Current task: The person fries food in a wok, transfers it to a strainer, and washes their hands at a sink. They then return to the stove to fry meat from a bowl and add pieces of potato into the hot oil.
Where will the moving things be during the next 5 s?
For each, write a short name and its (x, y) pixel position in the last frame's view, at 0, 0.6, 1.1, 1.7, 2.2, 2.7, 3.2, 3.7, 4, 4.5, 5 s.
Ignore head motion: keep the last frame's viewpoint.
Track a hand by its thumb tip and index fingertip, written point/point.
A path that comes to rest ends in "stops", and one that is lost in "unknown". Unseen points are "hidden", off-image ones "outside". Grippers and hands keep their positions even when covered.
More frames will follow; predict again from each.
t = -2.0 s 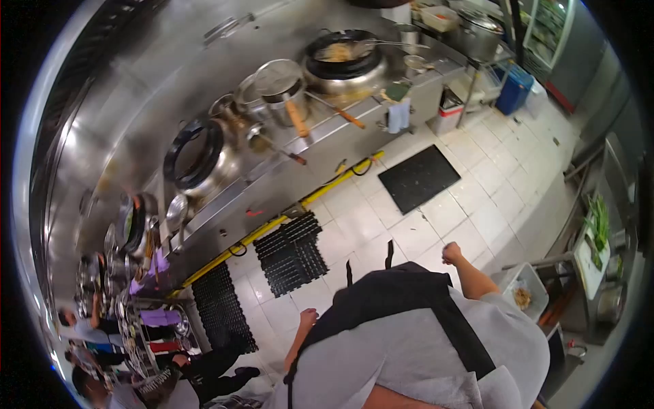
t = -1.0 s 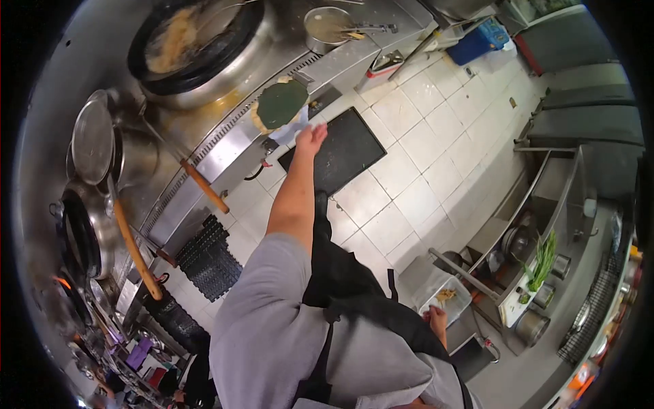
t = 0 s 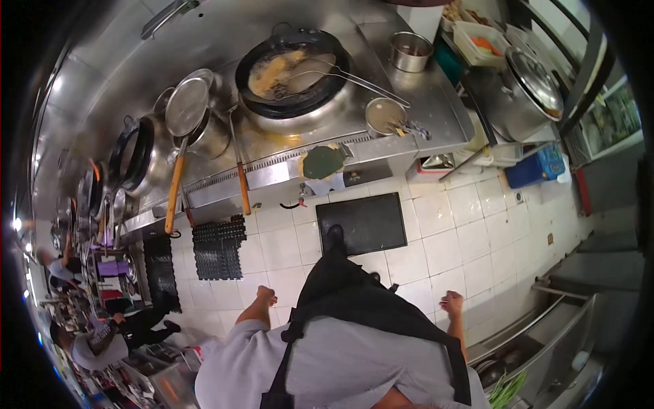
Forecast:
metal wok spatula with wooden handle: (238, 156) (237, 153) (239, 150) (311, 74) (321, 80) (309, 82) (311, 95) (298, 85) (313, 77) (320, 89) (320, 71)
left hand: (276, 292)/(276, 294) (244, 184)/(246, 187) (256, 194)/(256, 195) (295, 217)/(290, 218) (295, 245)/(299, 246) (298, 243)/(299, 246) (295, 247)/(297, 248) (296, 245)/(296, 241) (297, 258)/(297, 253) (293, 246)/(294, 245) (292, 244)/(294, 244)
right hand: (447, 294)/(444, 293) (393, 209)/(393, 203) (283, 171)/(280, 171) (332, 104)/(325, 94) (333, 98)/(330, 85) (322, 100)/(319, 93) (331, 111)/(326, 103) (305, 103)/(304, 100) (324, 96)/(320, 93) (339, 110)/(336, 100) (333, 93)/(330, 81)

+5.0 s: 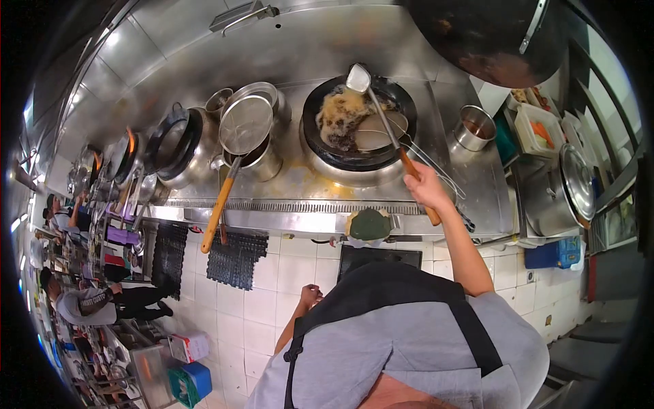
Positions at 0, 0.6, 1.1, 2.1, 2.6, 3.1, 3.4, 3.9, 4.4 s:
metal wok spatula with wooden handle: (393, 138) (395, 149) (381, 145) (378, 147) (389, 154) (392, 162) (375, 155) (390, 149) (407, 160)
left hand: (319, 288)/(320, 287) (322, 288)/(323, 289) (321, 299)/(321, 300) (316, 315)/(319, 316) (302, 297)/(304, 293) (300, 285)/(302, 286) (306, 291)/(307, 293) (307, 294)/(308, 296) (308, 287)/(309, 287)
right hand: (407, 178)/(406, 162) (401, 166)/(403, 169) (393, 172)/(390, 169) (384, 189)/(378, 175) (391, 200)/(393, 181) (394, 207)/(397, 185) (383, 190)/(385, 174) (395, 197)/(399, 176) (411, 203)/(414, 182)

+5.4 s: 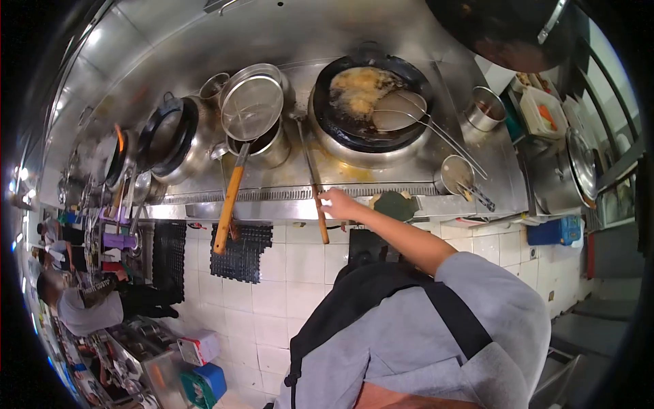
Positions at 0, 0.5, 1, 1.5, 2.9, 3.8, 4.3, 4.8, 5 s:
fine mesh skimmer with wire handle: (427, 122) (427, 119) (424, 101) (437, 82) (410, 75) (406, 108) stops
large strainer with wooden handle: (244, 151) (244, 151) (244, 151) (244, 151) (331, 132) (253, 160) stops
long steel ladle: (224, 189) (224, 189) (224, 189) (224, 189) (224, 189) (224, 189) (224, 189) (218, 168) (232, 129)
batch of golden fried meat pieces: (359, 87) (359, 87) (359, 87) (359, 87) (333, 82) (246, 126) stops
left hand: (322, 308)/(323, 310) (323, 268)/(326, 269) (327, 233)/(329, 233) (265, 253)/(265, 248) (329, 206)/(330, 193) (253, 224)/(259, 219) (238, 248)/(237, 247) (214, 212)/(214, 212) (238, 224)/(240, 216)
right hand: (327, 205)/(326, 199) (470, 156)/(458, 136) (486, 122)/(470, 111) (485, 125)/(476, 110) (443, 125)/(436, 110) (412, 157)/(415, 154) (297, 208)/(292, 204) (201, 201)/(206, 184) (212, 179)/(217, 168)

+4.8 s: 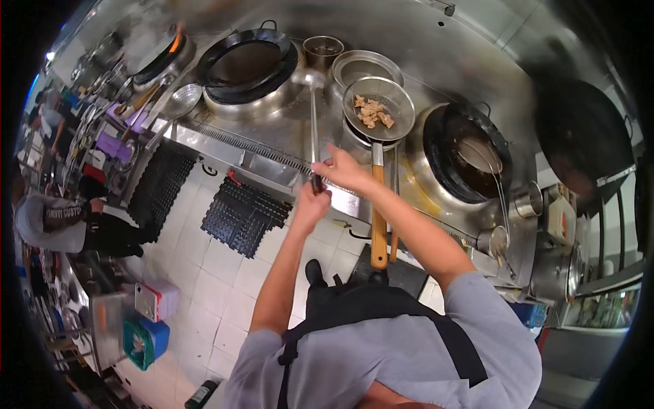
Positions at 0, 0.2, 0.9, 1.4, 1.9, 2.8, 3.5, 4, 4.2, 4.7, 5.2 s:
large strainer with wooden handle: (377, 152) (377, 152) (390, 141) (382, 144) (386, 133) (365, 138) stops
long steel ladle: (314, 133) (359, 107) (402, 147) (406, 146) (422, 169) (227, 205) (83, 300) (72, 300) (100, 288) (194, 276) (279, 329)
batch of golden fried meat pieces: (373, 112) (373, 112) (397, 102) (399, 104) (421, 122) (146, 219) (64, 309) (72, 321) (72, 321) (72, 321) hidden
left hand: (334, 189)/(331, 188) (366, 217)/(362, 207) (395, 211)/(393, 205) (376, 216)/(378, 209) (381, 220)/(377, 214) (229, 339)/(228, 338) (219, 379)/(222, 377) (196, 374)/(200, 373) (179, 370)/(182, 369) (122, 328)/(124, 330) (196, 311)/(197, 311)
right hand: (321, 168)/(327, 150) (363, 156)/(367, 146) (426, 167)/(419, 165) (431, 165)/(424, 162) (451, 194)/(442, 188) (208, 287)/(201, 282) (75, 312)/(76, 313) (69, 310)/(67, 307) (91, 308)/(87, 302) (173, 319)/(174, 309) (249, 361)/(255, 361)

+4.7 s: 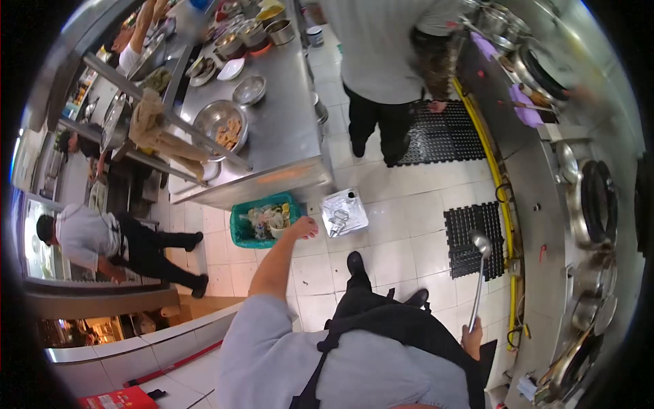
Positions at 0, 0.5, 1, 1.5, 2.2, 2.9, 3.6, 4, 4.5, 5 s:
long steel ladle: (478, 289) (484, 377) (553, 359) (574, 379) outside outside hidden hidden hidden hidden
left hand: (317, 227)/(317, 230) (450, 314)/(448, 312) (473, 296)/(471, 296) (509, 302)/(508, 302) (514, 344)/(513, 344) (507, 381)/(506, 380) outside outside outside outside
right hand: (467, 326)/(474, 317) (465, 388)/(464, 388) (518, 378)/(523, 375) (559, 389)/(559, 388) outside outside outside outside outside outside

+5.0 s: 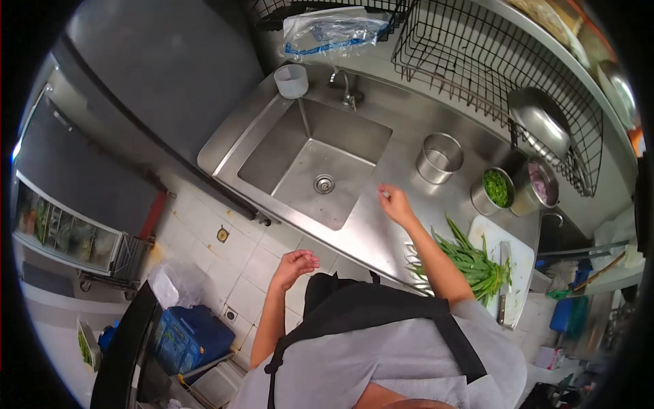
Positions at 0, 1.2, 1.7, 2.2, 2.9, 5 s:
left hand: (309, 257)/(313, 254) (338, 107)/(340, 107) (355, 118)/(357, 119) (362, 94)/(364, 100) (453, 194)/(451, 196) outside
right hand: (380, 195)/(381, 188) (341, 128)/(346, 123) (346, 136)/(346, 133) (407, 267)/(408, 268) (410, 408)/outside unknown

